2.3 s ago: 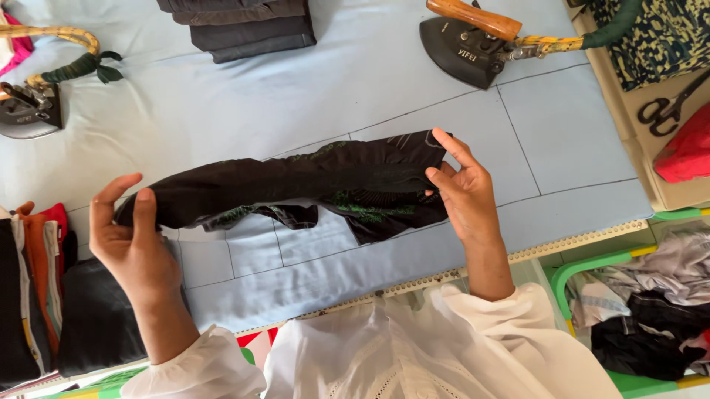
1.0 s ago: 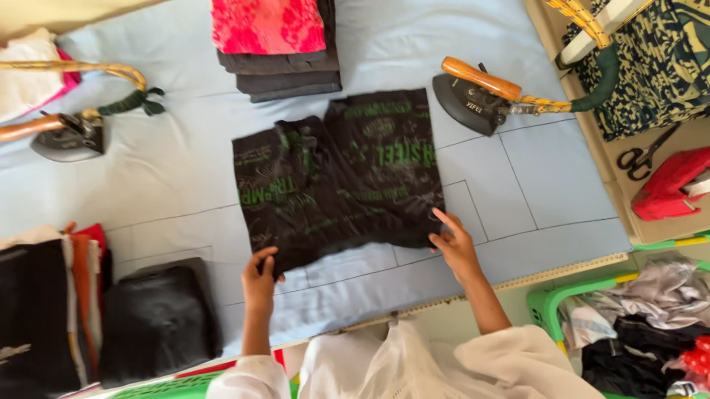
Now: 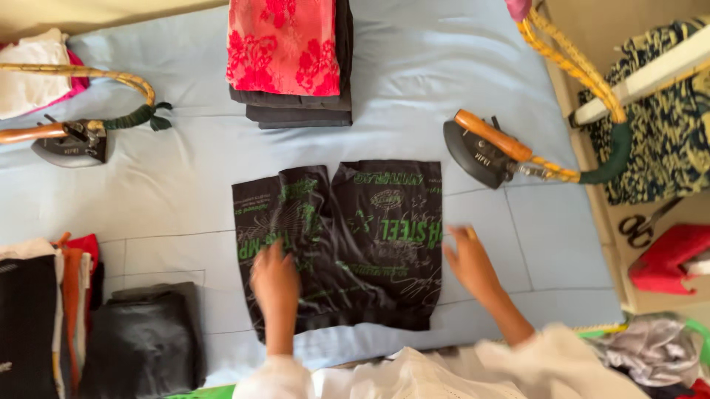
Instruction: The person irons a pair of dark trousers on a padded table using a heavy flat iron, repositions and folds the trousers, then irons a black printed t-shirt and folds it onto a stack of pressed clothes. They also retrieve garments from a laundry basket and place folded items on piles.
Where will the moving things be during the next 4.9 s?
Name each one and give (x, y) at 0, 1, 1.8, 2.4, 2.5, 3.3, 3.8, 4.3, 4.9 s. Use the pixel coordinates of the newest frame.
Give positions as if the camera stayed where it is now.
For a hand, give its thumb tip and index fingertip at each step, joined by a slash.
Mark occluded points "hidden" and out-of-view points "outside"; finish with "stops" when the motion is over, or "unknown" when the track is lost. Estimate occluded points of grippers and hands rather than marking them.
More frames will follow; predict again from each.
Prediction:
flat iron with wooden handle: (483, 149) (477, 152) (448, 272) (425, 212) (430, 203) (427, 228) (425, 169) (421, 252) (390, 203)
left hand: (289, 260)/(279, 245) (413, 235)/(409, 213) (410, 312)/(414, 302) (409, 315)/(415, 295) (407, 299)/(411, 289) (332, 156)/(326, 159) (333, 154)/(327, 154) (342, 234)/(332, 222) (342, 251)/(339, 232)
right hand: (446, 247)/(449, 227) (464, 138)/(480, 123) (453, 264)/(455, 244) (428, 204)/(434, 191) (435, 189)/(440, 178) (429, 235)/(422, 215) (428, 161)/(426, 147) (426, 260)/(415, 243) (385, 200)/(384, 184)

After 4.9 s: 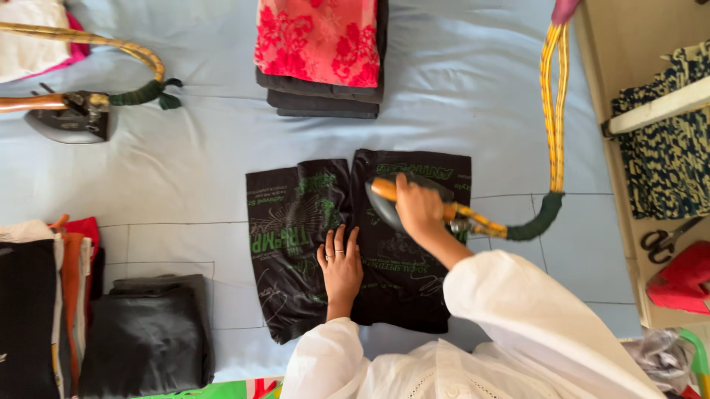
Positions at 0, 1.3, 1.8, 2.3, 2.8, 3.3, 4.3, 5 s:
flat iron with wooden handle: (408, 202) (432, 252) (471, 183) (468, 241) (475, 249) (516, 166) (527, 168) (527, 168)
left hand: (356, 248)/(354, 228) (376, 209)/(381, 189) (402, 210)/(393, 181) (397, 213)/(389, 186) (414, 219)/(405, 193) (413, 228)/(407, 201) (278, 295)/(263, 306) (262, 301)/(253, 308)
right hand: (404, 198)/(403, 181) (436, 252)/(436, 236) (480, 168)/(485, 155) (475, 238)/(479, 224) (481, 244)/(485, 229) (529, 148)/(535, 137) (420, 325)/(415, 311) (427, 327)/(422, 317)

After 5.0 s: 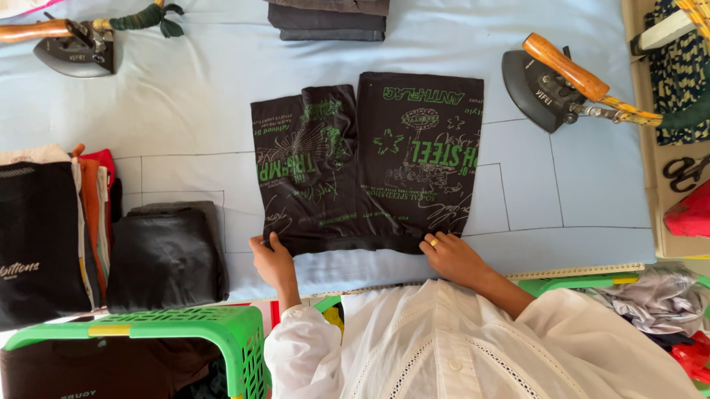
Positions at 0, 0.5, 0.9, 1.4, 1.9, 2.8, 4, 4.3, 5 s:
flat iron with wooden handle: (546, 85) (542, 85) (534, 95) (472, 170) (405, 198) (390, 208) (397, 217) (397, 217) (398, 211)
left hand: (273, 232)/(264, 238) (381, 220)/(374, 197) (379, 230)/(372, 211) (381, 227)/(372, 212) (357, 235)/(346, 221) (283, 218)/(260, 212) (249, 159)/(244, 166) (284, 215)/(280, 227) (302, 228)/(289, 238)
right hand: (434, 256)/(429, 247) (539, 79)/(567, 50) (534, 81)/(553, 79) (473, 177)/(483, 166) (402, 210)/(405, 194) (390, 225)/(384, 200) (353, 105)/(357, 89) (345, 171)/(330, 141) (386, 217)/(405, 197)

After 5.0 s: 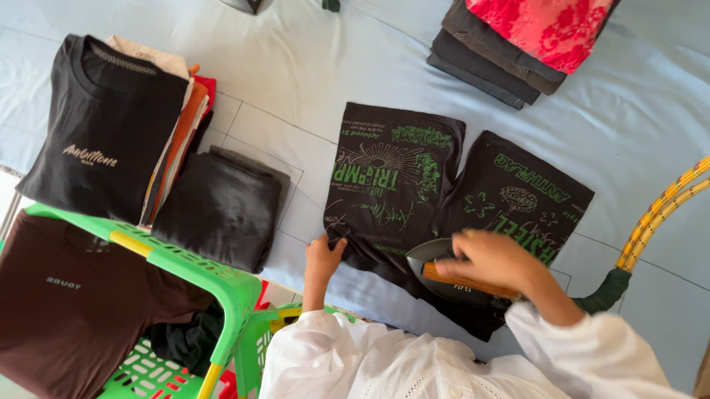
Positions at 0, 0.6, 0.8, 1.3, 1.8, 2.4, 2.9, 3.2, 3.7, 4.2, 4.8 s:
flat iron with wooden handle: (457, 272) (427, 250) (387, 237) (361, 214) (378, 225) (368, 175) (386, 121) (396, 141) (428, 133) (452, 117) (468, 121)
left hand: (349, 235)/(332, 238) (336, 246)/(323, 241) (330, 254)/(317, 247) (318, 256)/(309, 249) (316, 251)/(309, 244) (367, 222)/(345, 204) (369, 228)/(348, 207) (365, 222)/(347, 204) (390, 186)/(376, 159) stops
right hand: (446, 273)/(468, 261) (409, 263)/(429, 246) (376, 254)/(388, 237) (342, 221)/(356, 209) (372, 237)/(374, 217) (356, 171)/(365, 160) (367, 110)/(376, 100) (383, 134)/(391, 128) (420, 124)/(431, 109) (442, 106)/(453, 96) (456, 107)/(463, 96)

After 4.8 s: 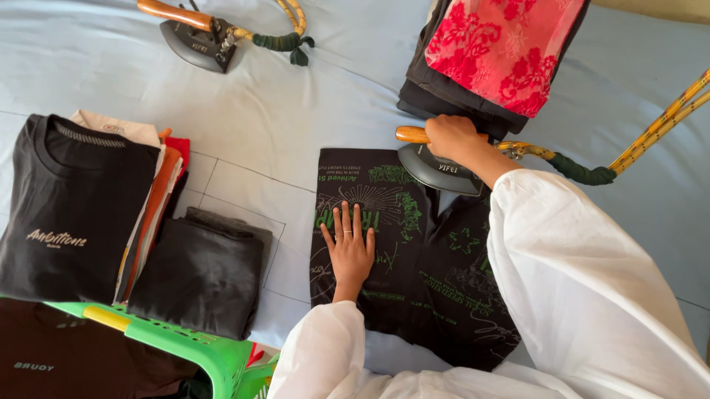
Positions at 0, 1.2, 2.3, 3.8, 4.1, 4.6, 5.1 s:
black shorts with green print: (426, 249) (426, 249) (430, 256) (366, 238) (356, 243) (364, 239) (408, 241)
flat iron with wooden handle: (442, 158) (598, 198) stops
left hand: (370, 229)/(354, 204) (384, 230)/(379, 207) (457, 353)/(470, 338) (336, 296)/(334, 306) (319, 305)/(316, 310) (325, 295)/(314, 295) (304, 297)/(296, 294)
right hand: (428, 146)/(433, 134) (601, 181)/(617, 175) (547, 219)/(560, 221) (345, 142)/(340, 143) (329, 157)/(317, 154) (336, 153)/(329, 151) (506, 174)/(506, 165)

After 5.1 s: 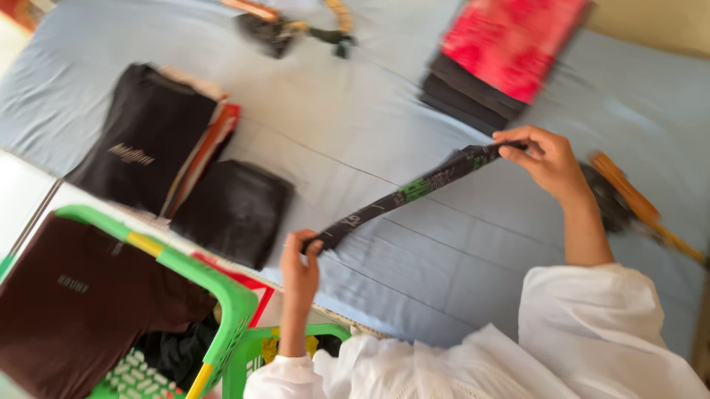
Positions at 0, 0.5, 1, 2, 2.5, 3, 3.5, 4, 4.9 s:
black shorts with green print: (413, 192) (462, 263) (458, 268) (456, 272) (469, 250) (548, 215) (560, 240) (545, 250) (520, 254)
left hand: (316, 243)/(310, 238) (383, 199)/(385, 189) (395, 213)/(396, 201) (397, 213)/(394, 207) (383, 200)/(395, 192) (397, 219)/(422, 211) (399, 235)/(412, 233) (408, 237)/(421, 239) (418, 272)/(397, 266)
right hand: (506, 153)/(507, 145) (584, 238)/(586, 239) (539, 246)/(540, 235) (532, 241)/(536, 232) (569, 237)/(572, 225) outside outside (699, 225)/(694, 222) (650, 224)/(649, 219)

